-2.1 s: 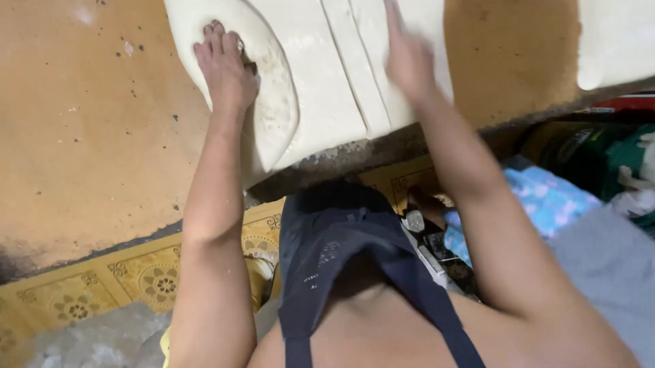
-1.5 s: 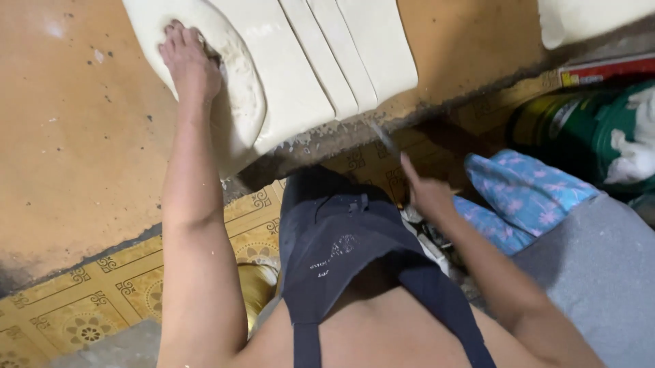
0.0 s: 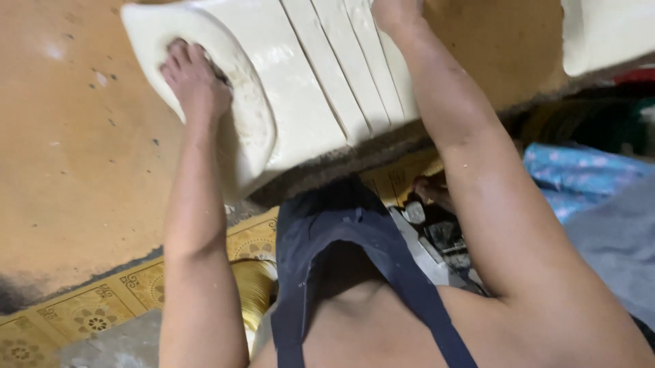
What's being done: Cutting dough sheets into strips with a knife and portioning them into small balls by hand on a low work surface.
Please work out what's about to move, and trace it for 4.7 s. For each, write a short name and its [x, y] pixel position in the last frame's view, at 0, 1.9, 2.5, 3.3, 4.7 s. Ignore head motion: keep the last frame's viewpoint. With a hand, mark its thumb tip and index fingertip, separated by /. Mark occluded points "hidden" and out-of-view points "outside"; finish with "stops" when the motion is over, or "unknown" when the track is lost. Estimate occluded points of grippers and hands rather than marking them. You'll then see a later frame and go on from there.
dough strip: [406, 82] [406, 82] [490, 67] outside [392, 4]
left hand: [209, 80]/[203, 58] [354, 66]/[354, 41] [434, 97]/[438, 65] outside outside

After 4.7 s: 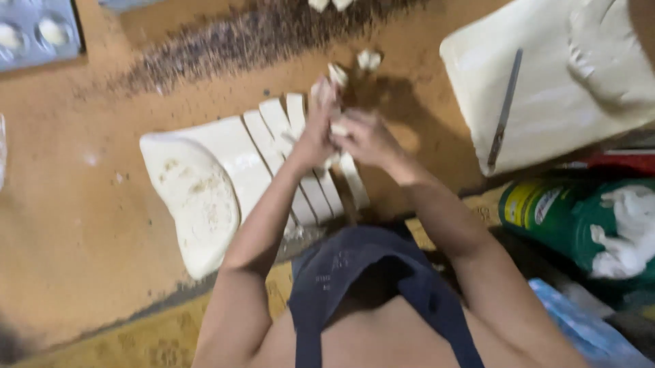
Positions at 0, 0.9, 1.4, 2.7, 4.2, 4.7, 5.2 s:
dough strip: [336, 133] [325, 144] [307, 118] [325, 140] [342, 130] hidden hidden
bunch of dough pieces: [353, 67] [353, 67] [353, 67] [353, 67] [353, 67] [353, 67] outside
left hand: [335, 143]/[340, 93] [342, 152]/[337, 156] [319, 129]/[317, 119] [318, 146]/[317, 87] [337, 146]/[333, 149] [301, 84]/[288, 76] [277, 11]/[260, 4]
right hand: [328, 136]/[331, 122] [332, 118]/[341, 118] [303, 122]/[304, 103] [312, 144]/[317, 120] [320, 129]/[328, 120] [366, 98]/[378, 62] [308, 12]/outside

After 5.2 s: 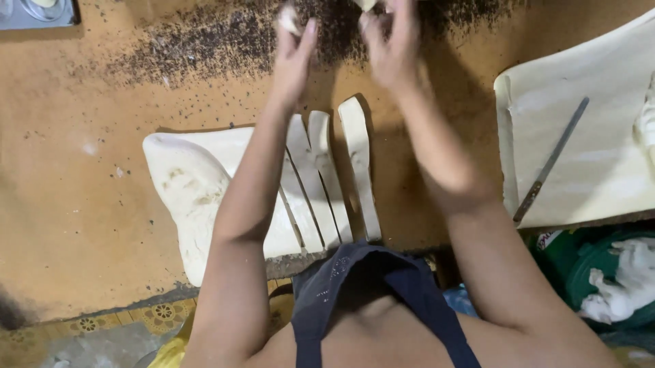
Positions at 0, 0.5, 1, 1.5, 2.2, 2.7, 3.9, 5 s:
dough strip: [361, 167] [363, 162] [379, 145] [280, 142] [325, 129] [338, 128] [299, 123] [327, 121]
left hand: [322, 36]/[301, 19] [347, 220]/[332, 181] [358, 208]/[363, 192] [347, 205]/[357, 188] [367, 171]/[364, 164] [350, 185]/[352, 141] [336, 176]/[340, 128] [361, 196]/[347, 192]
right hand: [357, 32]/outside [338, 163]/[346, 147] [496, 317]/[528, 306] [357, 293]/[353, 272] [348, 183]/[360, 158] [337, 193]/[335, 175] [336, 162]/[342, 136] [350, 149]/[358, 136]

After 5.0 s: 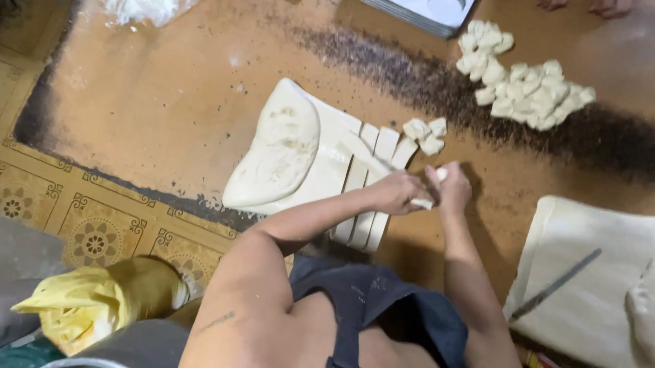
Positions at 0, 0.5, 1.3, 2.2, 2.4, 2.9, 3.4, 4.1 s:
dough strip: [384, 172] [413, 185] [419, 192] [420, 169] [424, 175] [434, 186] [430, 170] hidden
left hand: [426, 207]/[414, 201] [419, 192]/[424, 186] [418, 203]/[413, 200] [411, 196]/[441, 160] [419, 183]/[440, 159] [415, 197]/[414, 194] [422, 178]/[435, 170] [429, 173]/[429, 169]
right hand: [427, 177]/[440, 172] [426, 168]/[430, 166] [423, 172]/[431, 177] [411, 182]/[440, 163] [418, 178]/[431, 163] [426, 173]/[435, 181] [415, 174]/[435, 156] [417, 172]/[445, 151]

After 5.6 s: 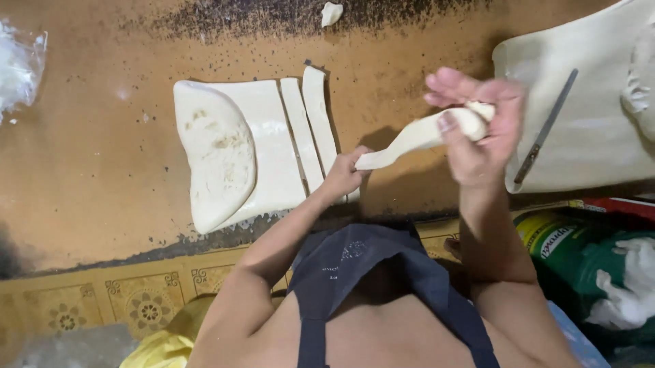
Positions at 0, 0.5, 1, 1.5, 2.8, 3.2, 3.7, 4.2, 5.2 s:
dough strip: [414, 138] [328, 163] [381, 118] [312, 143] [307, 157] [332, 149] [335, 134] [333, 124] [367, 157]
left hand: [371, 169]/[375, 156] [375, 177]/[382, 162] [394, 138]/[387, 121] [362, 151]/[372, 102] [335, 149]/[339, 94] [354, 154]/[357, 151] [338, 148]/[343, 147] [333, 132]/[331, 105] [377, 157]/[373, 158]
right hand: [442, 116]/[477, 103] [347, 149]/[353, 154] [386, 136]/[387, 113] [369, 143]/[382, 111] [340, 145]/[341, 112] [347, 123]/[362, 108] [327, 125]/[336, 121] [333, 132]/[332, 117] [363, 121]/[377, 107]

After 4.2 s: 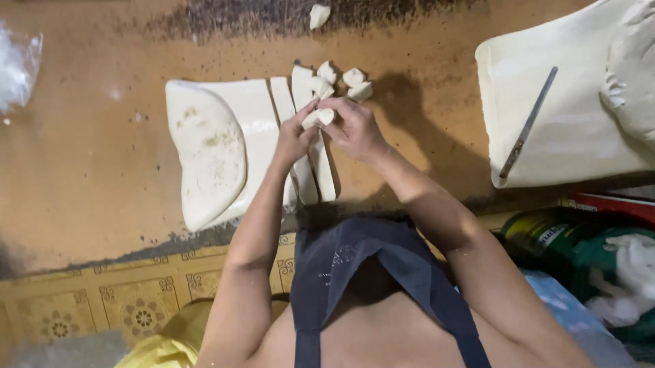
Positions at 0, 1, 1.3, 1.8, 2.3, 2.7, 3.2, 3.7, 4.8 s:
dough strip: [319, 118] [358, 149] [336, 112] hidden hidden hidden hidden hidden hidden
dough strip: [318, 153] [318, 153] [318, 153] [318, 153] [318, 153] [318, 153] [368, 134] [320, 148] [314, 131]
bunch of dough pieces: [338, 83] [338, 83] [338, 83] [336, 74] outside hidden hidden hidden hidden
left hand: [319, 124]/[316, 97] [361, 147]/[358, 149] [327, 128]/[338, 88] [342, 121]/[339, 91] outside [314, 147]/[319, 129] [332, 169]/[327, 139] [372, 172]/[374, 155] [356, 126]/[352, 94]
right hand: [317, 122]/[315, 107] [348, 113]/[362, 100] [327, 122]/[330, 111] [344, 101]/[358, 61] outside [297, 52]/[307, 49] [385, 100]/[411, 97] [354, 141]/[361, 144] [343, 115]/[357, 75]

